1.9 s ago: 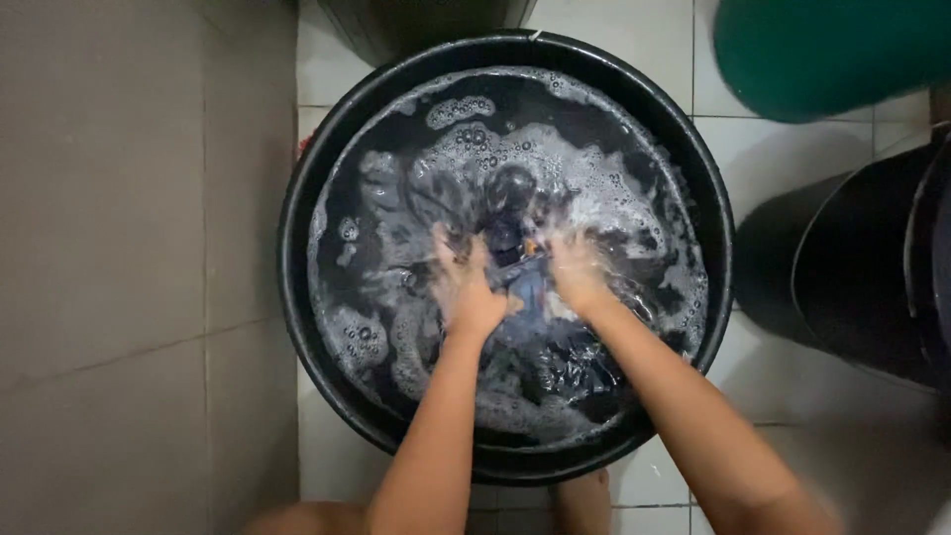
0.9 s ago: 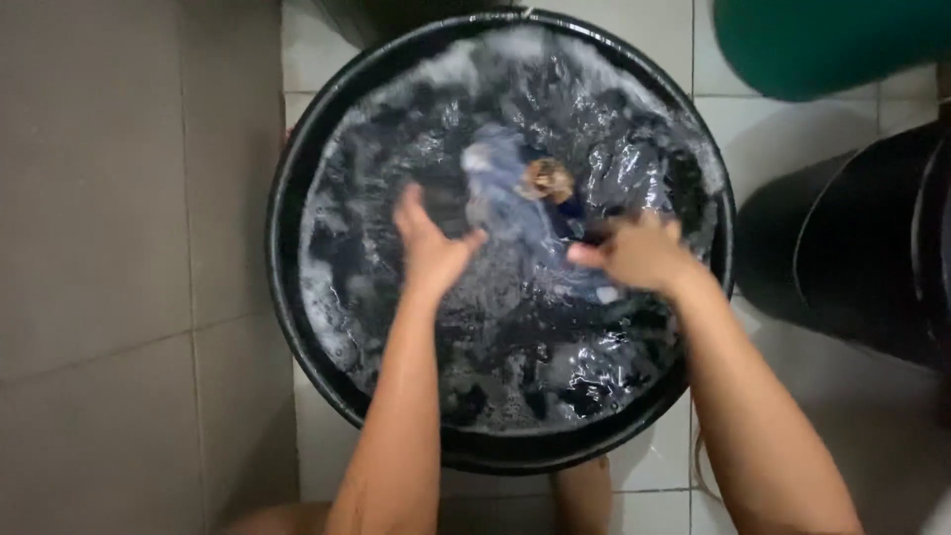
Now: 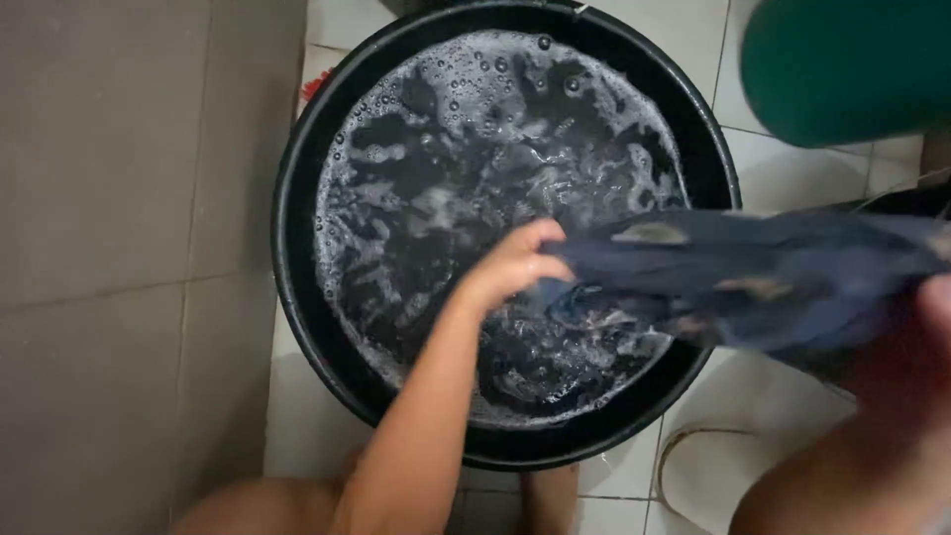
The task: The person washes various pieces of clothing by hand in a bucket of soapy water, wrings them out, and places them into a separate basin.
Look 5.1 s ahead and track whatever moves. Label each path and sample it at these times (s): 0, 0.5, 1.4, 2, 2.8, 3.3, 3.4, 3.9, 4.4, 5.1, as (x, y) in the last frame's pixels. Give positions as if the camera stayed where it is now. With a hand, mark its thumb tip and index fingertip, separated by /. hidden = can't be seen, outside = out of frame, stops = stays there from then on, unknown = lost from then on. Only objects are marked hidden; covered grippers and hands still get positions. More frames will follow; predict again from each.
blue patterned garment: (743, 279) (523, 237) (506, 263) (531, 266) (494, 283) (493, 267) (507, 273) (497, 269) (487, 263) (550, 245)
left hand: (562, 276)/(563, 246) (474, 230)/(442, 172) (496, 193)/(504, 199) (514, 228)/(456, 189) (458, 199)/(473, 186) (485, 199)/(497, 199) (480, 185)/(478, 189) (467, 220)/(457, 195) (488, 200)/(505, 200) (491, 229)/(465, 180)
right hand: (906, 282)/(875, 248) (577, 247)/(598, 190) (519, 220)/(532, 220) (547, 227)/(565, 179) (520, 252)/(533, 210) (512, 237)/(522, 225) (545, 202)/(557, 194) (502, 234)/(520, 203) (490, 235)/(506, 233) (583, 215)/(602, 187)

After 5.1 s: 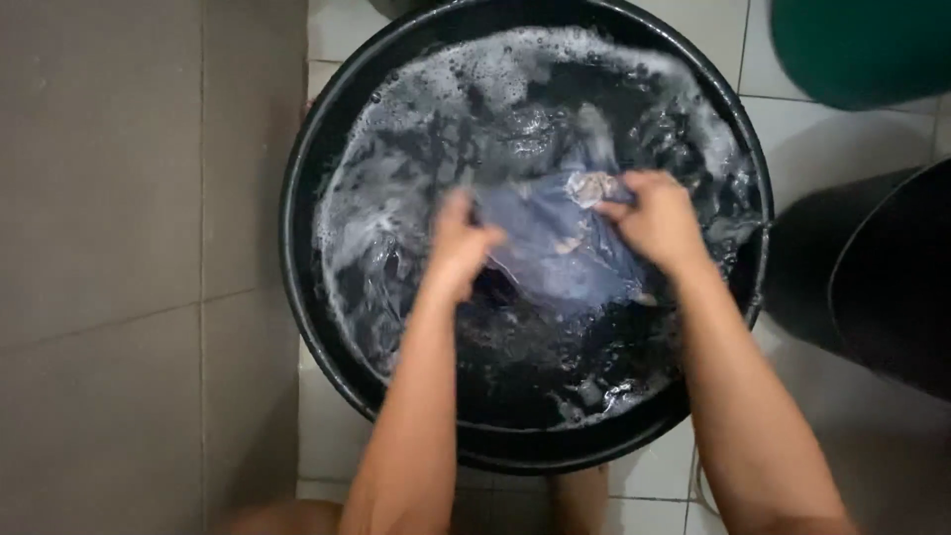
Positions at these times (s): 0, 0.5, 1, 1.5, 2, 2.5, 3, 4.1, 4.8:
blue patterned garment: (562, 241) (526, 266) (502, 238) (546, 291) (537, 256) (560, 291) (589, 295) (519, 244) (572, 260)
left hand: (499, 230)/(469, 182) (493, 240)/(462, 196) (489, 208)/(510, 209) (508, 236)/(478, 198) (499, 224)/(522, 219) (474, 228)/(455, 212) (511, 274)/(514, 259) (469, 299)/(441, 230) (562, 280)/(485, 116)
right hand: (594, 206)/(612, 174) (538, 234)/(541, 192) (477, 279)/(492, 263) (526, 244)/(548, 186) (475, 313)/(495, 294) (618, 233)/(653, 190) (633, 218)/(639, 187) (591, 268)/(575, 193) (714, 191)/(632, 154)

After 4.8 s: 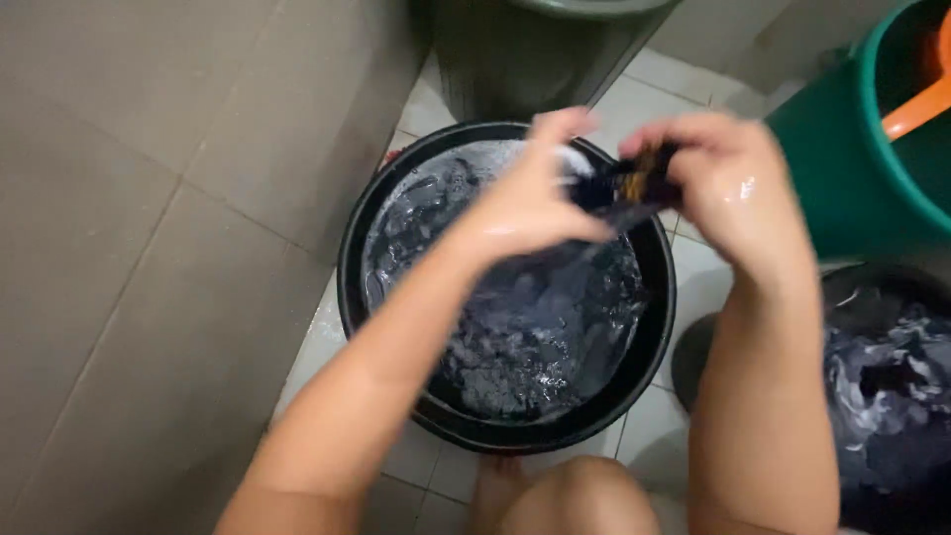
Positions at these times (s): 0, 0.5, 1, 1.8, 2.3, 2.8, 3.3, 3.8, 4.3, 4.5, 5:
blue patterned garment: (602, 215) (798, 120) (510, 289) (570, 206) (555, 244) (518, 249) (544, 245) (501, 324) (511, 326) (522, 273) (840, 293)
left hand: (593, 227)/(576, 130) (850, 122)/(830, 15) (419, 293)/(421, 270) (467, 218)/(486, 196) (523, 274)/(488, 232) (442, 214)/(503, 226) (546, 290)/(547, 282) (548, 391)/(547, 377) (548, 372)/(555, 359) (477, 273)/(476, 281) (690, 273)/(688, 285)
right hand: (679, 183)/(644, 161) (588, 277)/(597, 221) (573, 315)/(577, 282) (618, 235)/(612, 175) (626, 185)/(571, 183) (570, 190)/(541, 193) (531, 212)/(521, 222) (473, 302)/(468, 300) (497, 279)/(494, 270) (539, 235)/(539, 224) outside

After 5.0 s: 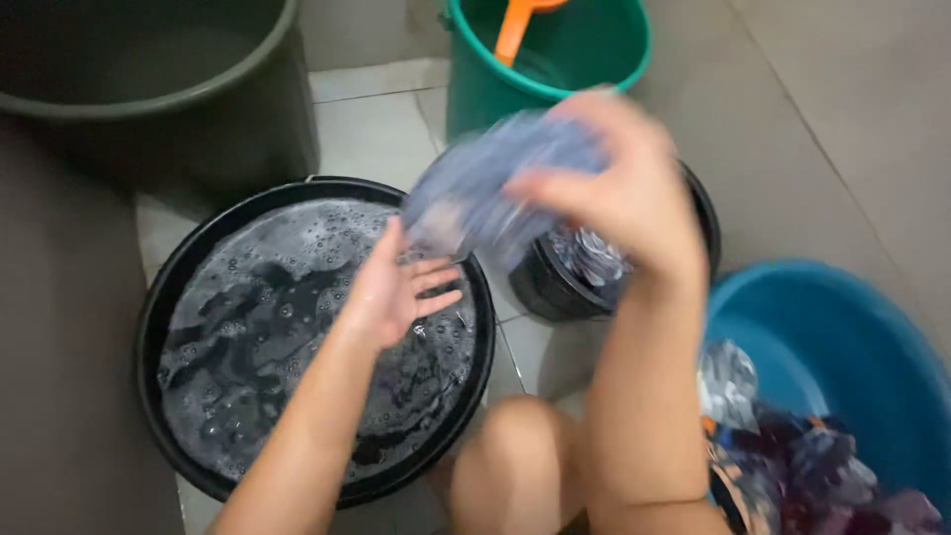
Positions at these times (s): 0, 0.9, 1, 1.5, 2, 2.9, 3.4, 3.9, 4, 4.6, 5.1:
blue patterned garment: (498, 181) (633, 197) (633, 197) (633, 197) (633, 197) (633, 197) hidden hidden hidden hidden hidden
gray garment with pink leaf print: (892, 514) (892, 514) (827, 462) (826, 463) (936, 311) (404, 286) (409, 332) (403, 313) (390, 298) (395, 298) (389, 316)
left hand: (397, 224)/(422, 231) (645, 319)/(653, 300) (655, 326)/(666, 307) (719, 382)/(740, 368) (683, 319)/(685, 260) (337, 261)/(316, 228) (368, 272)/(349, 262) (349, 248)/(367, 256) (329, 240)/(320, 240) (314, 276)/(287, 256) (336, 273)/(329, 268)
right hand: (518, 182)/(549, 134) (797, 341)/(815, 306) (817, 407)/(841, 362) (850, 493)/(896, 474) (847, 348)/(948, 309) (424, 246)/(437, 225) (386, 288)/(393, 260) (389, 253)/(395, 250) (400, 262)/(407, 256) (430, 241)/(434, 220) (368, 283)/(370, 259)

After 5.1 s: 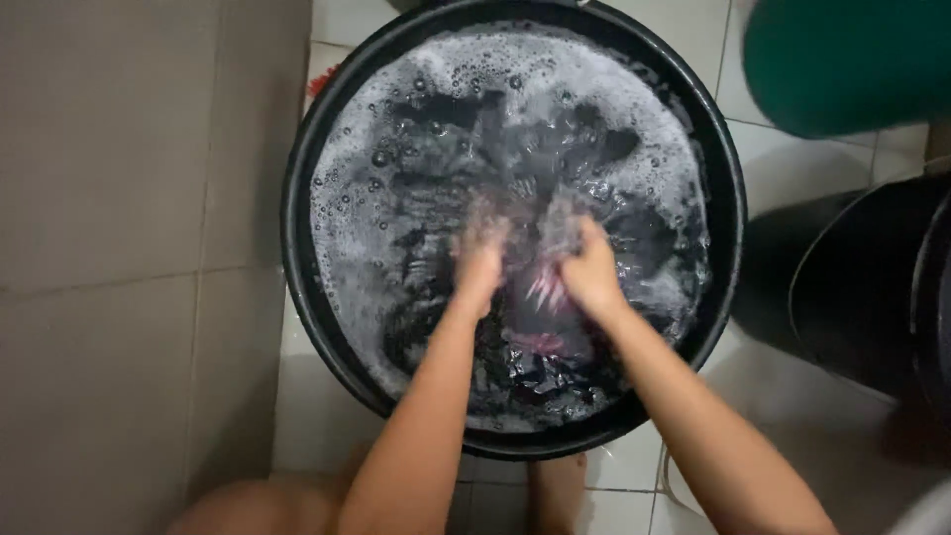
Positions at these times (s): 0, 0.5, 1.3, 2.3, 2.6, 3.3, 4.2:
gray garment with pink leaf print: (538, 285) (531, 264) (536, 258) (478, 254) (450, 251) (511, 242) (490, 253)
left hand: (506, 223)/(494, 204) (511, 207)/(525, 210) (469, 211)/(455, 199) (467, 247)/(434, 201) (424, 203)/(462, 186) (466, 199)/(412, 155) (456, 254)/(421, 203)
right hand: (540, 252)/(551, 219) (540, 240)/(552, 228) (600, 216)/(611, 193) (495, 248)/(504, 190) (438, 309)/(446, 268) (561, 228)/(571, 212) (506, 221)/(507, 160)

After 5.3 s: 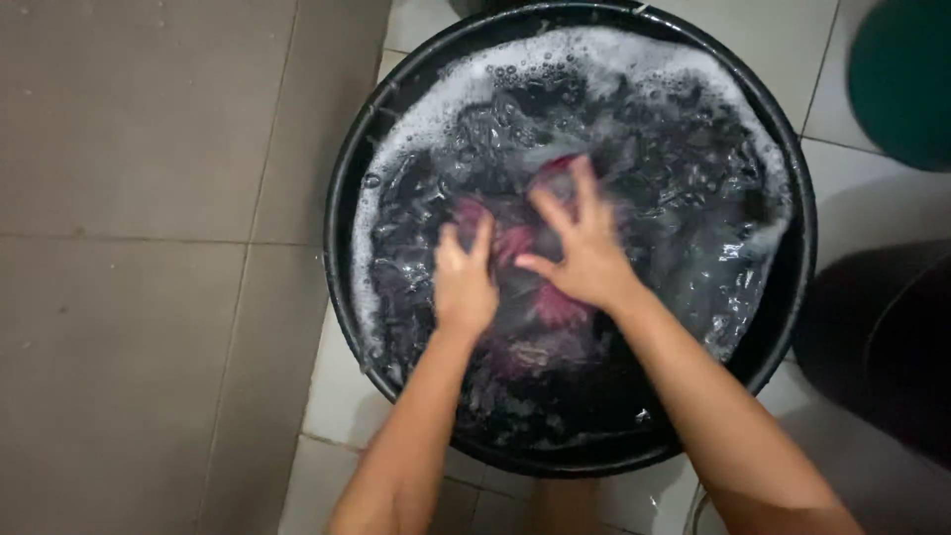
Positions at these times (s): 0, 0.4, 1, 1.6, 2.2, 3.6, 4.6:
gray garment with pink leaf print: (532, 267) (503, 265) (519, 260) (499, 267) (545, 255) (586, 335) (654, 329)
left hand: (485, 277)/(477, 222) (451, 209)/(492, 204) (440, 212)/(441, 214) (442, 219)/(454, 203) (459, 261)/(465, 232) (407, 347)/(420, 326) (576, 332)/(569, 260)
right hand: (531, 265)/(547, 200) (491, 304)/(511, 252) (559, 197)/(573, 163) (497, 261)/(509, 236) (564, 216)/(569, 201) (759, 304)/(752, 307) (804, 297)/(751, 263)

